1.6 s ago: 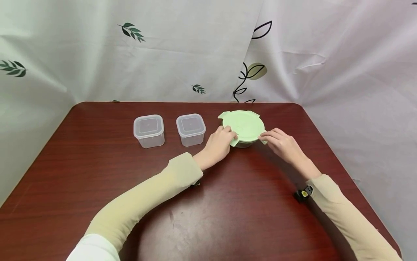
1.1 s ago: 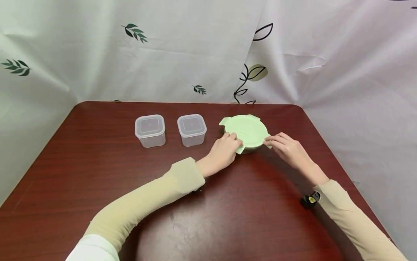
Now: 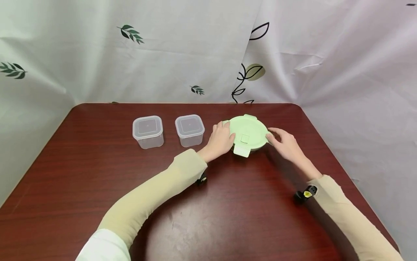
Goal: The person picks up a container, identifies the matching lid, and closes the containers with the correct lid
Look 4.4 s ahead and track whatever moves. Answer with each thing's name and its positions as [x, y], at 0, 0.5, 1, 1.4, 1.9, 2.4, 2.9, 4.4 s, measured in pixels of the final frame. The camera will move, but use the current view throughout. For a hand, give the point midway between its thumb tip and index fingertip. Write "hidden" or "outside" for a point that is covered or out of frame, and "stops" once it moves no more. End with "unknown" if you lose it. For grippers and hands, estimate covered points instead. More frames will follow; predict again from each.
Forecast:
left hand: [230, 127] [228, 125] [227, 125] [231, 125] [242, 132] unknown
right hand: [267, 131] [264, 131] [263, 131] [263, 130] [253, 118] [248, 117] [248, 117] [260, 124]

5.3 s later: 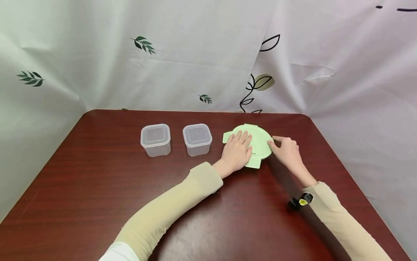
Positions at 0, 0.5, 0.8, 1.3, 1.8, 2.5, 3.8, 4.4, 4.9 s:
right hand: [270, 139] [271, 139] [271, 139] [270, 139] [269, 137] [256, 132] stops

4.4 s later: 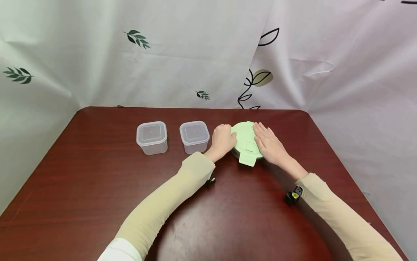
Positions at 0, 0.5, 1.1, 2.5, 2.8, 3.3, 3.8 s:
left hand: [232, 132] [231, 129] [232, 129] [249, 158] [248, 158] [246, 158] [243, 155]

